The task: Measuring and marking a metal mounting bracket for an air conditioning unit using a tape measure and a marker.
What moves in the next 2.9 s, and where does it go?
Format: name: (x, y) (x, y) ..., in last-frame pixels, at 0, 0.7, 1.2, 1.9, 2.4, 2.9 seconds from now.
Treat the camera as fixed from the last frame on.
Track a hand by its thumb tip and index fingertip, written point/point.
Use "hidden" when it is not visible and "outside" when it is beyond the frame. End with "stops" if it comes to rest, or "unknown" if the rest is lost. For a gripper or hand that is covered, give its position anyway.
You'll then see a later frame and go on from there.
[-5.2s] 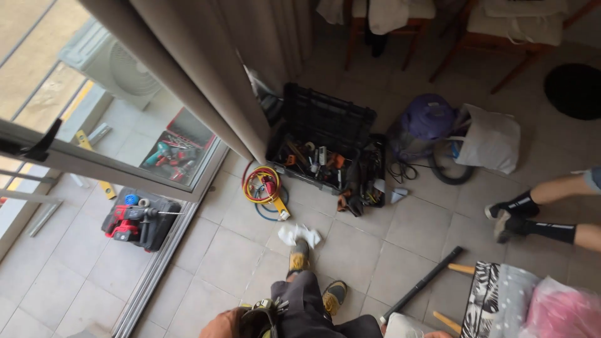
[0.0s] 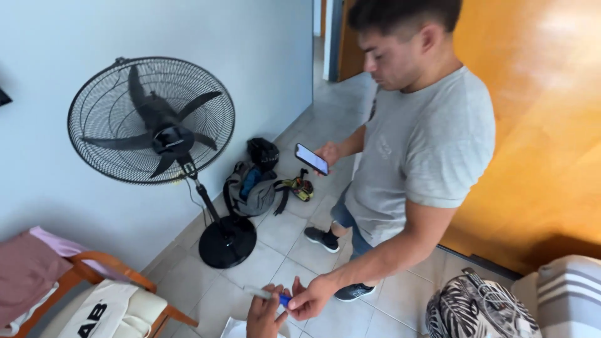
blue and grey marker: (269, 297) outside hidden hidden hidden hidden

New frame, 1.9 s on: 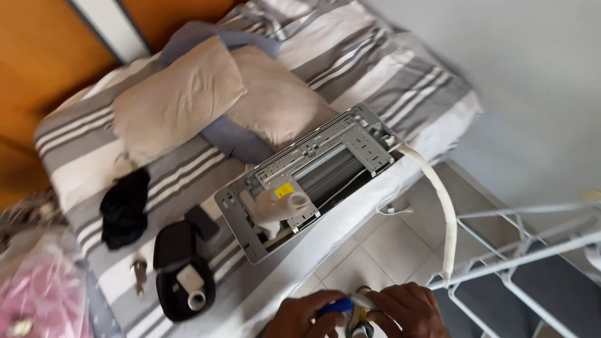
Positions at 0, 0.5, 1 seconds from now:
blue and grey marker: (344, 304) (401, 271) (375, 203)
left hand: (338, 317)/(346, 301) (405, 274)/(399, 269) (352, 218)/(334, 198)
right hand: (370, 313)/(367, 297) (412, 265)/(408, 263) (384, 208)/(380, 206)

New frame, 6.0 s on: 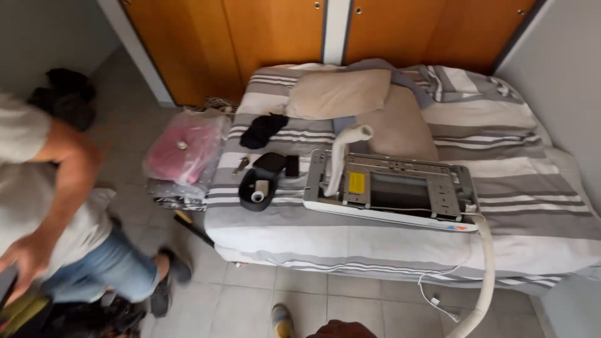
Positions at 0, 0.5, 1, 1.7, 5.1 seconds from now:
blue and grey marker: hidden hidden (441, 181) (377, 151) (496, 182)
blue tape measure: hidden hidden (439, 194) (382, 163) (505, 194)

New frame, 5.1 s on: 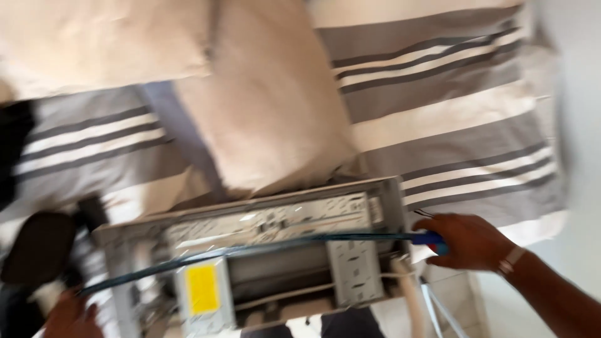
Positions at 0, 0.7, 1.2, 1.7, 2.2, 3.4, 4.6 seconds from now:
blue and grey marker: (425, 238) (361, 289) (402, 310) outside outside (317, 251) (332, 252)
blue tape measure: (438, 246) (372, 286) (366, 289) (369, 308) (370, 305) (369, 293) (369, 293)
left hand: (74, 321)/(73, 318) (47, 331)/(49, 328) outside (280, 322)/(258, 266) (286, 312)/(261, 257) (271, 297)/(261, 249) (274, 296)/(264, 250)
right hand: (426, 265)/(412, 231) (361, 318)/(355, 273) (387, 286)/(369, 289) (343, 332)/outside (350, 334)/(335, 331) (289, 245)/(292, 245) (307, 244)/(310, 242)

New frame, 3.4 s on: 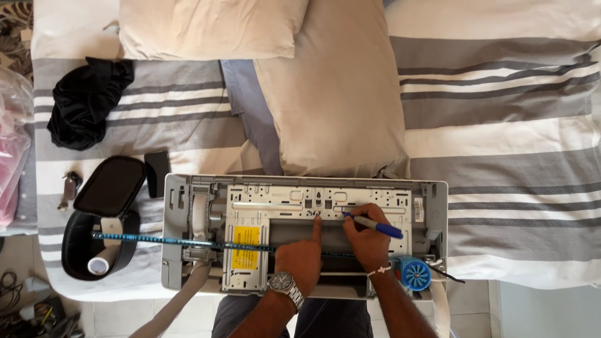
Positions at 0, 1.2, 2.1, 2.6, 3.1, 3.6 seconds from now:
blue and grey marker: (374, 224) (388, 229) (389, 229) (391, 229) (400, 232) (399, 231)
right hand: (348, 215)/(351, 214) (364, 218)/(368, 216) (363, 218)/(367, 216) (366, 222)/(369, 221) (373, 220)/(376, 218) (372, 220)/(377, 218)

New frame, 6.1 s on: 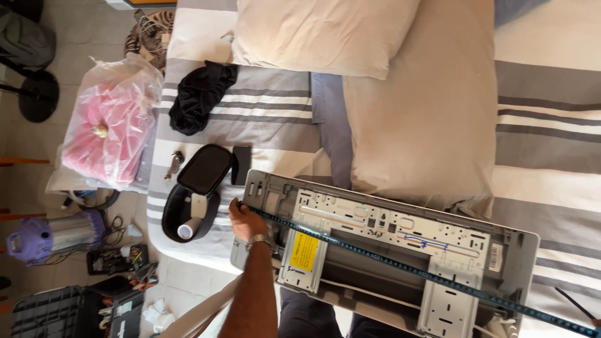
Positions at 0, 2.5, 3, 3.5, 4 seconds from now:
blue and grey marker: hidden (584, 299) (583, 299) (577, 318) (507, 334)
blue tape measure: hidden (593, 299) (593, 300) (581, 316) (494, 320)

